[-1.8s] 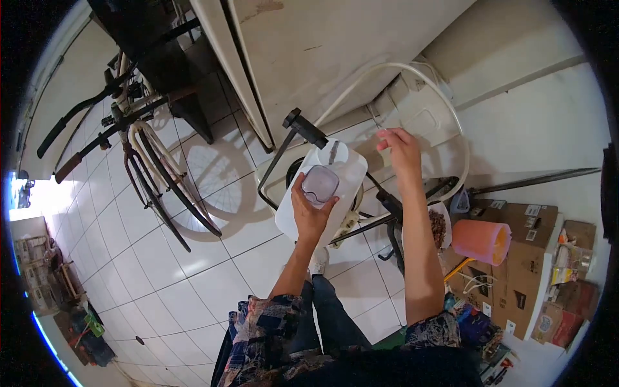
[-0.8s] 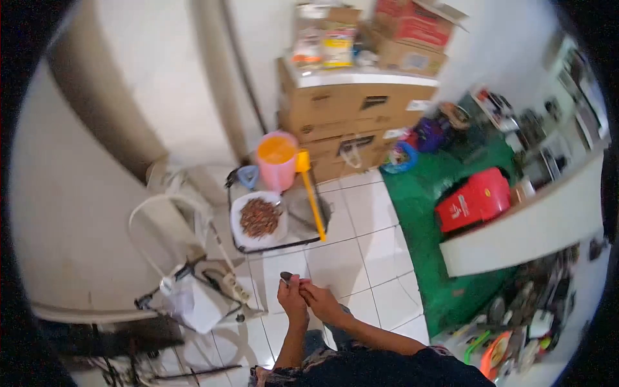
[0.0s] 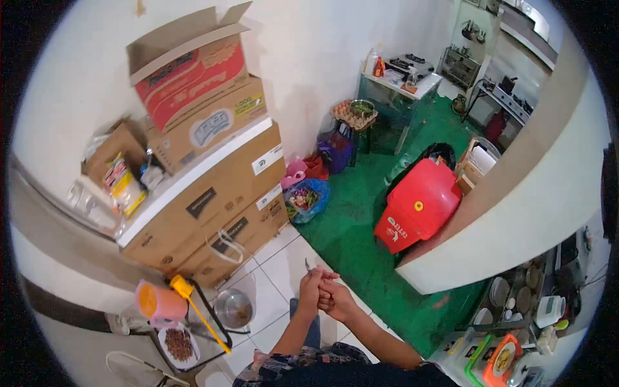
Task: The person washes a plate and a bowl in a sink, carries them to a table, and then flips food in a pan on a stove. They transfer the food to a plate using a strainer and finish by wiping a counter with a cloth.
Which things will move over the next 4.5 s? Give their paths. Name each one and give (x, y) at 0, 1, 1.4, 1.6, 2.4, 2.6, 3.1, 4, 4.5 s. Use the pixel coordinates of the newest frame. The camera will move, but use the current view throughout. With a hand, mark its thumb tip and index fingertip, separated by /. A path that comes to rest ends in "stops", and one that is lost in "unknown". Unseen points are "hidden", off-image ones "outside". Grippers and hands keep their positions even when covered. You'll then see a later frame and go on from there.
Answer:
metal spoon: (309, 267) (381, 102) (399, 84) (398, 74) (414, 85) hidden hidden hidden hidden
left hand: (316, 264)/(327, 271) (376, 103)/(377, 108) (389, 87)/(389, 90) (390, 81)/(390, 83) (404, 82)/(403, 83) (409, 87)/(408, 85) (407, 88)/(406, 86) (457, 101)/(455, 102) (468, 97)/(467, 97)
right hand: (321, 278)/(318, 282) (380, 105)/(379, 106) (397, 85)/(397, 85) (401, 76)/(401, 76) (414, 84)/(414, 84) (416, 83)/(416, 81) (419, 83)/(419, 83) (485, 97)/(484, 97) (505, 97)/(505, 97)

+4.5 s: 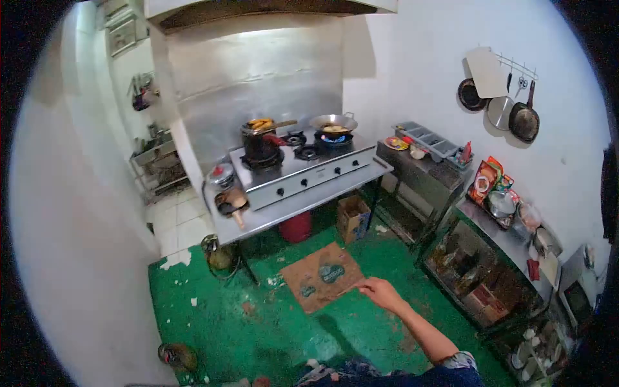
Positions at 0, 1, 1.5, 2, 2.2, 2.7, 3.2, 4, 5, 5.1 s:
metal spatula with dark handle: hidden (377, 149) (377, 149) (377, 149) (377, 149) (375, 153) (367, 156) (361, 109) (349, 116) (348, 115)
left hand: (272, 368)/(269, 367) (328, 236)/(329, 241) (355, 217)/(354, 221) (402, 186)/(401, 186) (403, 163)/(402, 163) (347, 170)/(345, 171) (344, 143)/(344, 146) (331, 123)/(328, 124) unknown
right hand: (360, 289)/(358, 284) (381, 251)/(383, 253) (399, 231)/(400, 233) (434, 206)/(433, 207) (421, 184)/(420, 183) (378, 159)/(377, 158) (380, 167)/(380, 164) (379, 114)/(378, 111) (363, 111)/(360, 109) (365, 111)/(360, 109)

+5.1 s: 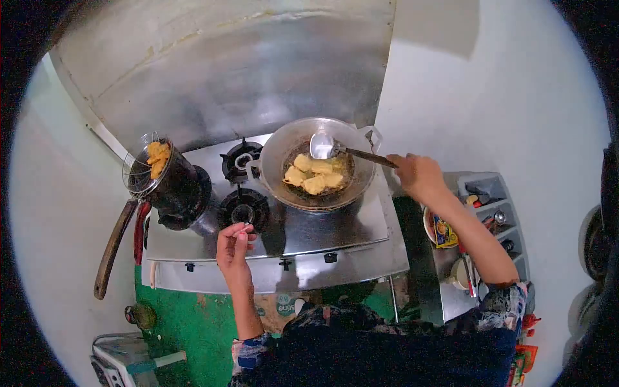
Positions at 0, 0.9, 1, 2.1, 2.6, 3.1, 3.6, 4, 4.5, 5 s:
metal spatula with dark handle: (358, 154) (368, 159) (371, 157) (351, 164) (358, 164) (363, 169) (363, 165) (350, 171) (361, 172) (362, 174)
left hand: (242, 229)/(241, 222) (241, 236)/(240, 229) (241, 237)/(240, 230) (245, 245)/(244, 238) (250, 246)/(250, 239) (243, 250)/(243, 244) (242, 249)/(242, 242) (233, 253)/(234, 247) stops
right hand: (398, 170)/(390, 156) (409, 182)/(398, 165) (411, 180)/(400, 161) (387, 185)/(380, 168) (396, 175)/(387, 163) (394, 176)/(398, 174) (393, 154)/(391, 153) (387, 170)/(381, 165) (405, 188)/(395, 175) (415, 195)/(401, 177)

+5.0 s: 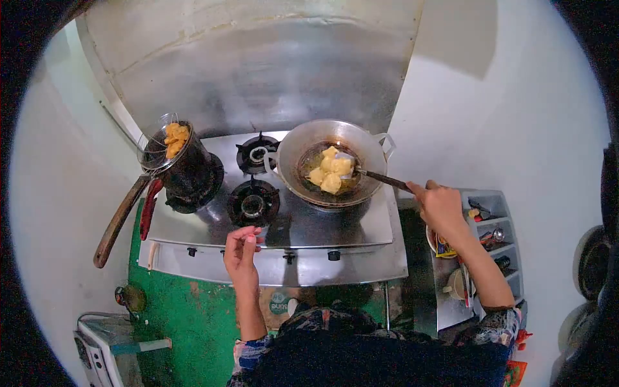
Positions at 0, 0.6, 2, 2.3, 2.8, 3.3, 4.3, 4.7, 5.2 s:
metal spatula with dark handle: (375, 176) (368, 179) (362, 180) (362, 176) (360, 155) (346, 152) (345, 165) (363, 184) (361, 185)
left hand: (251, 232)/(252, 226) (241, 237)/(241, 231) (238, 238)/(238, 232) (237, 237)/(237, 232) (232, 240)/(233, 235) (234, 237)/(234, 232) (228, 239)/(228, 234) (236, 236)/(237, 231) (232, 239)/(232, 233)
right hand: (424, 199)/(412, 180) (416, 204)/(401, 186) (399, 206)/(392, 189) (406, 199)/(396, 181) (386, 164)/(393, 161) (388, 178)/(373, 159) (396, 179)/(386, 166) (405, 196)/(393, 184) (397, 192)/(392, 184)

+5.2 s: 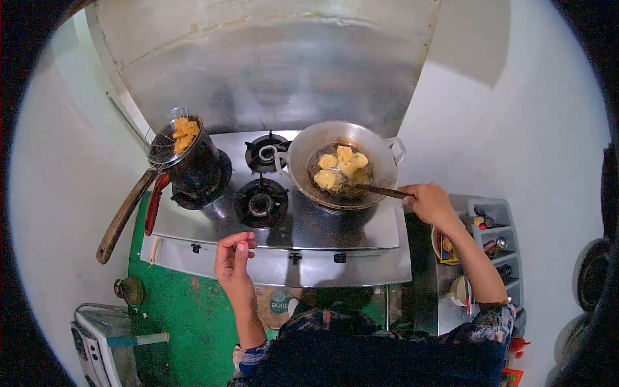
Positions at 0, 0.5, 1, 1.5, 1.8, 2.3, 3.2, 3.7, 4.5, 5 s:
metal spatula with dark handle: (372, 189) (365, 179) (382, 156) (378, 172) (386, 165) (386, 192) (437, 187) (400, 226) (388, 254) (388, 254)
wire strainer with wooden handle: (155, 169) (155, 169) (155, 169) (155, 169) (155, 169) (155, 169) (155, 169) (155, 169) (139, 170) (129, 154)
golden fried fritter piece: hidden hidden hidden hidden hidden hidden hidden hidden (157, 130) (153, 106)
right hand: (408, 198)/(403, 189) (414, 211)/(401, 191) (416, 189)/(409, 173) (420, 198)/(409, 182) (425, 202)/(418, 185) (416, 232)/(415, 214) (443, 237)/(441, 230) (395, 250)/(395, 245) (399, 279)/(406, 276) (392, 305)/(396, 303)

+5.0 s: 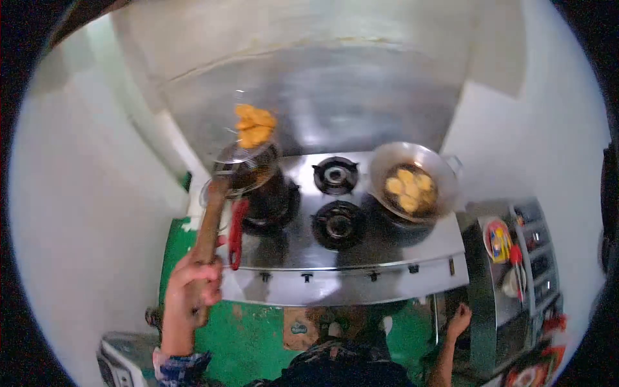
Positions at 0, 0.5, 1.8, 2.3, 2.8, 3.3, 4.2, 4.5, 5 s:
wire strainer with wooden handle: (223, 174) (385, 213) hidden hidden hidden hidden hidden hidden hidden
golden fried fritter piece: (264, 119) (462, 173) hidden hidden hidden hidden hidden hidden hidden
left hand: (209, 269)/(219, 242) (248, 357)/(295, 310) unknown
right hand: (460, 305)/(462, 303) (455, 361)/(458, 359) unknown

